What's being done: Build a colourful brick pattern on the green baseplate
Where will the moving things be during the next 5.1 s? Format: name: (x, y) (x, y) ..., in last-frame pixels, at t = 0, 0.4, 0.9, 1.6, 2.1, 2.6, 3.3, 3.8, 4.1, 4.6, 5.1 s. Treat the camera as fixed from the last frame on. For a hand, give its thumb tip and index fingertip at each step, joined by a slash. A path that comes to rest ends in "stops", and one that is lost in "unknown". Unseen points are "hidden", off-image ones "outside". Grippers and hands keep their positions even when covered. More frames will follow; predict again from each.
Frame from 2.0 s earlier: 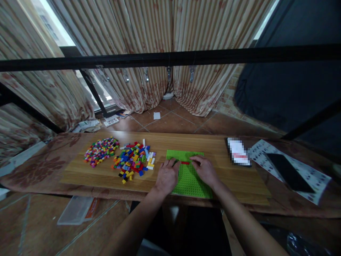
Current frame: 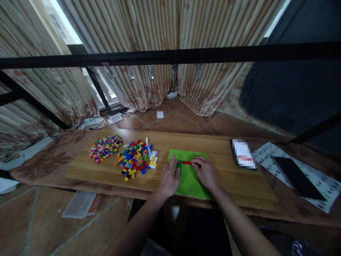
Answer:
long red brick: (186, 163) (187, 163) (186, 163) (156, 163) hidden hidden (158, 165) stops
small dark blue brick: hidden hidden hidden hidden hidden (149, 170) (144, 176) (143, 179) (142, 181) hidden hidden
small lime green brick: hidden hidden hidden hidden hidden hidden hidden hidden hidden (135, 178) (149, 196)
left hand: (178, 169)/(177, 156) (179, 169)/(177, 156) (177, 171)/(176, 157) (141, 183)/(145, 175) (138, 183)/(143, 175) (155, 167)/(159, 164) (148, 174)/(150, 173) unknown
right hand: (193, 163)/(189, 164) (192, 162)/(189, 164) (191, 164)/(189, 163) (156, 164)/(157, 164) (147, 162)/(145, 156) (158, 175)/(152, 165) (183, 185)/(181, 179) (174, 166)/(173, 163) (150, 157)/(149, 155) (143, 170)/(140, 164) (149, 200)/(145, 191)

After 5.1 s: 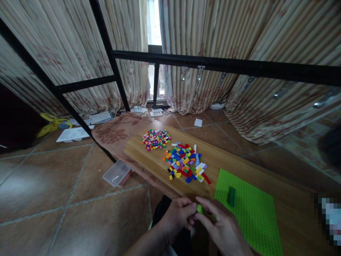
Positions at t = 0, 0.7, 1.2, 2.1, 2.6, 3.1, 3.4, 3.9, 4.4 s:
small lime green brick: (199, 208) (211, 176) (206, 172) hidden hidden hidden hidden hidden hidden
blue rectangular brick: hidden hidden hidden hidden (212, 200) (238, 190) stops
left hand: (200, 204)/(197, 212) (184, 183)/(187, 185) (180, 180)/(183, 180) (174, 169)/(175, 168) (211, 194)/(210, 197) (228, 181)/(234, 183) (232, 183)/(236, 187) stops
right hand: (198, 213)/(195, 201) (210, 178)/(210, 171) (210, 168)/(208, 162) (185, 160)/(183, 159) (215, 207)/(210, 199) (243, 193)/(238, 189) (241, 194)/(237, 190) stops

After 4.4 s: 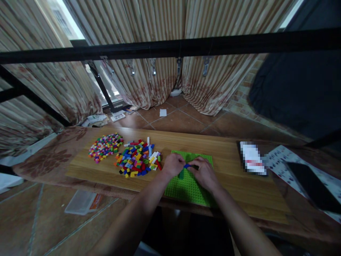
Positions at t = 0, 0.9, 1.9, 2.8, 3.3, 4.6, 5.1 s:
blue rectangular brick: (187, 166) (196, 156) (194, 162) (195, 178) (186, 166) stops
left hand: (183, 163)/(185, 165) (182, 171)/(185, 164) (176, 173)/(178, 164) (181, 177)/(182, 167) (181, 177)/(182, 166) (188, 177)/(185, 166) (188, 177)/(185, 166)
right hand: (189, 168)/(187, 166) (205, 167)/(199, 164) (196, 163)/(192, 160) (195, 178)/(191, 177) (189, 168)/(185, 160) (194, 164)/(192, 155) (189, 167)/(190, 167)

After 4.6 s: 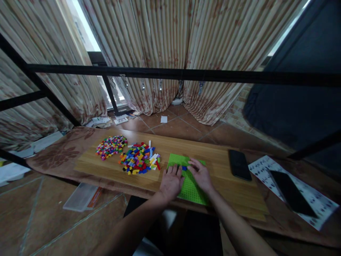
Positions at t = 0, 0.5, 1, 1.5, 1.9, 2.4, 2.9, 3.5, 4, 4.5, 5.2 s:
yellow brick: hidden hidden hidden hidden hidden hidden hidden (142, 160) (155, 187) (192, 170) (190, 169)
left hand: (183, 177)/(181, 168) (183, 177)/(182, 168) (181, 177)/(182, 168) (182, 176)/(181, 166) (173, 179)/(172, 167) (150, 197)/(154, 184) (127, 188)/(129, 177) (128, 186)/(130, 176) (153, 183)/(156, 183) (171, 177)/(172, 175) (171, 171)/(172, 167)
right hand: (189, 166)/(188, 158) (185, 168)/(185, 168) (185, 170)/(186, 169) (190, 166)/(187, 168) (195, 166)/(192, 167) (155, 171)/(153, 169) (143, 165)/(143, 161) (143, 160)/(141, 161) (155, 191)/(153, 183) (193, 172)/(190, 170) (191, 171)/(188, 167)

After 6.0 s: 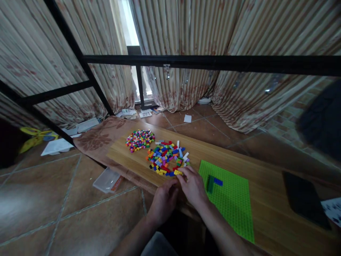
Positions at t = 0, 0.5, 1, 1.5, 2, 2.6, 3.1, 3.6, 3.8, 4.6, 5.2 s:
small red brick: hidden (175, 168) (175, 169) (174, 170) (210, 203) (226, 184) stops
left hand: (177, 190)/(183, 184) (169, 184)/(171, 176) (169, 181)/(172, 173) (172, 175)/(174, 173) (209, 206)/(210, 192) (213, 175)/(218, 172) (224, 178)/(222, 181) (225, 179)/(221, 180) (223, 181)/(220, 180) (222, 182)/(220, 182) (189, 195)/(192, 196)
right hand: (179, 174)/(176, 171) (189, 165)/(187, 163) (177, 171)/(173, 168) (177, 172)/(174, 173) (214, 208)/(207, 204) (229, 186)/(225, 183) (228, 186)/(224, 183) (227, 186)/(223, 184) (227, 186)/(223, 184) (226, 188)/(223, 181) (246, 202)/(239, 197)

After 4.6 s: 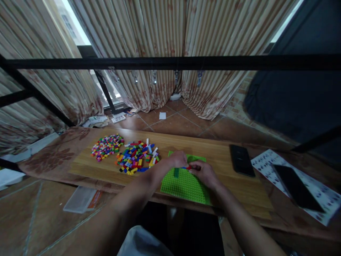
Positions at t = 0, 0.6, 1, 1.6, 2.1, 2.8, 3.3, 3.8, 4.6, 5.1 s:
narrow white brick: (155, 151) (155, 151) (155, 151) (155, 151) (155, 151) (155, 153) (195, 164) (184, 170) (184, 171) (181, 172)
left hand: (186, 167)/(186, 167) (156, 187)/(160, 187) (142, 189)/(146, 186) (127, 184)/(130, 179) (132, 181)/(134, 176) (130, 181)/(133, 176) (143, 177)/(147, 172) (168, 171)/(171, 168) (173, 170)/(176, 167) (173, 170)/(176, 167)
right hand: (190, 171)/(188, 166) (200, 177)/(197, 175) (161, 202)/(154, 201) (152, 174)/(150, 171) (154, 167)/(152, 164) (158, 153)/(157, 155) (198, 166)/(198, 166) (188, 173)/(186, 174) (188, 174)/(189, 176) (180, 178)/(182, 180)

